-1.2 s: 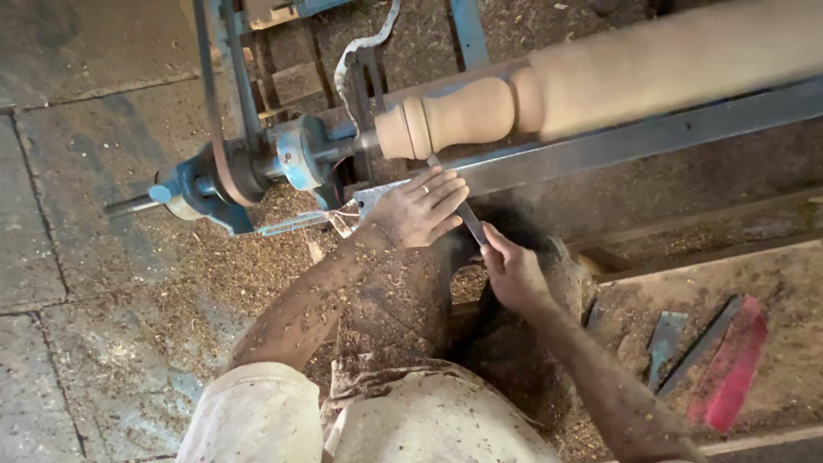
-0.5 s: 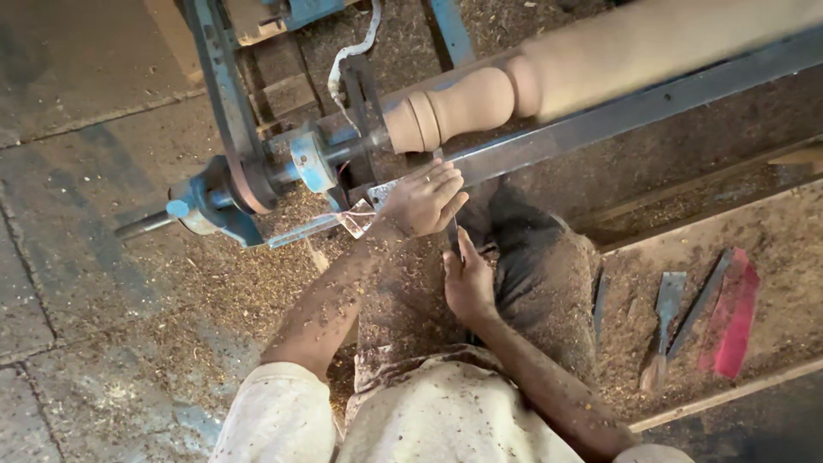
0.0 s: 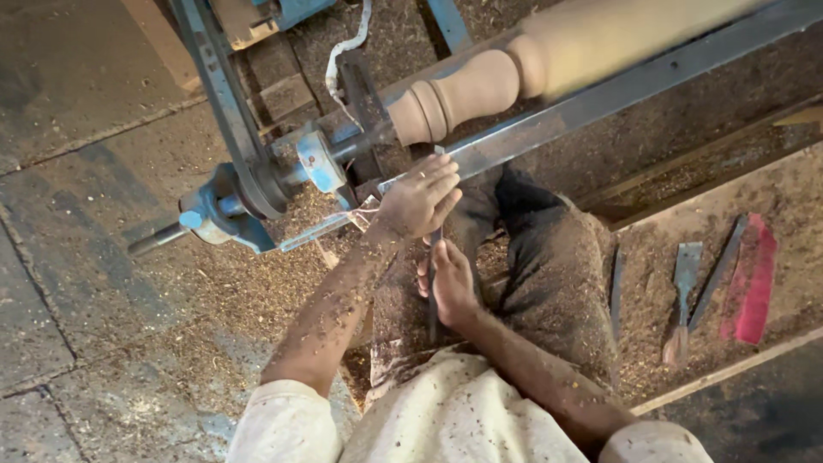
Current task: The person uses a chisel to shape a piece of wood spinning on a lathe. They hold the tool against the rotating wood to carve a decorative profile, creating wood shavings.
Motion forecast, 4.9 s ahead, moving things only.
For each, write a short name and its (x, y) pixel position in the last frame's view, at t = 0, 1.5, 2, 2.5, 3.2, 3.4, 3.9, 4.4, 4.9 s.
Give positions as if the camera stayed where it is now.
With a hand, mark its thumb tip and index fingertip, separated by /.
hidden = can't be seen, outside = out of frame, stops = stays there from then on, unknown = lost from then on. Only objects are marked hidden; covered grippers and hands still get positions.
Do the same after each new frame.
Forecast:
long flat metal turning chisel: (436, 243) (431, 242) (469, 233) (487, 220) (442, 240) (441, 239) (435, 236) stops
left hand: (460, 192)/(455, 173) (451, 185)/(448, 170) (462, 201)/(455, 163) (464, 204)/(460, 159) (446, 202)/(450, 172) (446, 203)/(447, 171) (443, 195)/(439, 164) stops
right hand: (439, 242)/(420, 242) (428, 238)/(417, 240) (466, 227)/(456, 238) (484, 217)/(476, 229) (442, 238)/(427, 245) (437, 241)/(440, 212) (432, 235)/(437, 204) stops

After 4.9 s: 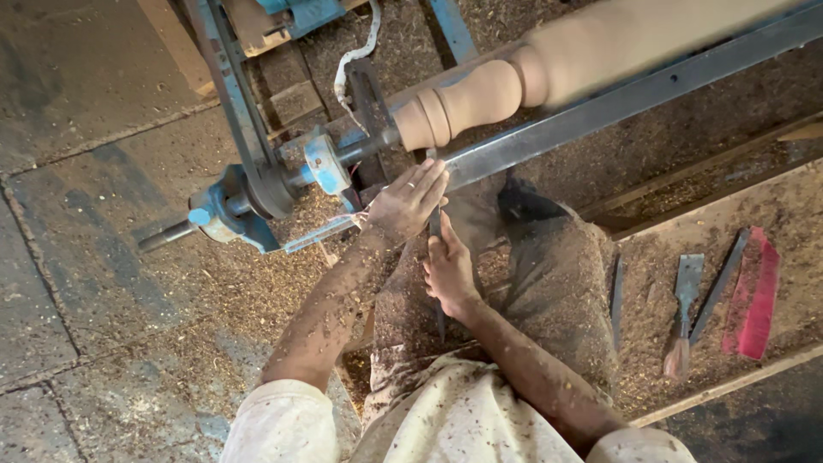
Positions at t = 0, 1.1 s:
long flat metal turning chisel: (436, 244) (507, 229)
left hand: (449, 201)/(445, 171) (470, 197)/(480, 170)
right hand: (432, 242)/(444, 212) (508, 217)/(492, 219)

